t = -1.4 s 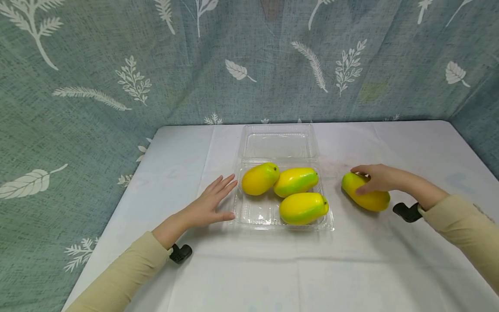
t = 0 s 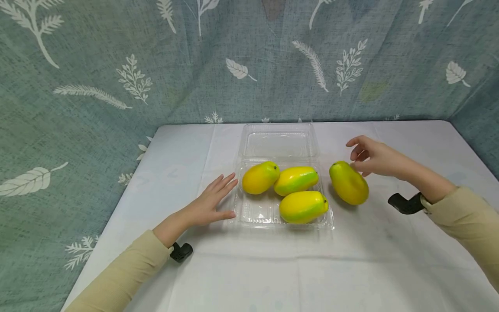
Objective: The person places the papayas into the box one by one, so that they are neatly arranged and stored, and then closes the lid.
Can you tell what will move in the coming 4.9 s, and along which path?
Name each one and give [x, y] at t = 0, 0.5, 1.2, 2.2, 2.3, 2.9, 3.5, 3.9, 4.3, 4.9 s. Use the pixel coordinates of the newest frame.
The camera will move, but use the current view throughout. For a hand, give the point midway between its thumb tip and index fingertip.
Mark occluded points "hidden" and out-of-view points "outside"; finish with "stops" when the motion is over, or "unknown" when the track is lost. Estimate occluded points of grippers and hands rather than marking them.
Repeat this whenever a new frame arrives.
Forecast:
yellow-green papaya: [349, 183] [343, 186] [341, 187] [349, 185] [351, 183] [348, 168] [330, 163] [313, 166] [294, 179] [272, 196]
right hand: [337, 161] [341, 165] [334, 182] [339, 184] [341, 181] [339, 165] [320, 161] [304, 163] [287, 175] [264, 194]

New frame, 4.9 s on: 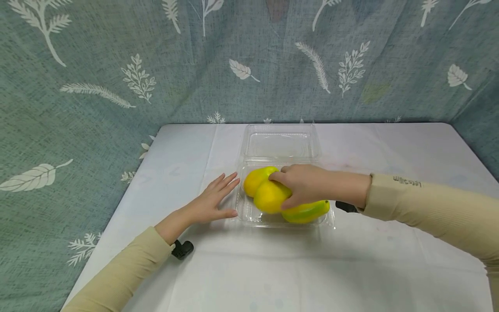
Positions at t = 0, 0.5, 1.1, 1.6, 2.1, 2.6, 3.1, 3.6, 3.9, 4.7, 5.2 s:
yellow-green papaya: [274, 196] [266, 205] stops
right hand: [266, 194] [256, 202] [254, 207] [254, 205] [259, 196] [281, 172] [313, 140] [313, 144] [309, 149] [307, 149] [312, 131]

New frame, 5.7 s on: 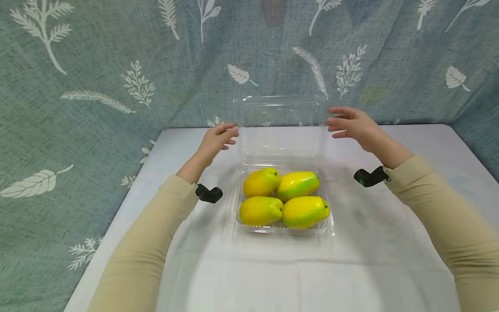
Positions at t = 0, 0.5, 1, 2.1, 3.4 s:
clear plastic box with hinged lid: [282, 171] [283, 177] [282, 191] [283, 197] [283, 196]
left hand: [228, 127] [219, 130] [215, 162] [224, 218] [228, 225]
right hand: [318, 115] [330, 122] [333, 167] [322, 223] [316, 229]

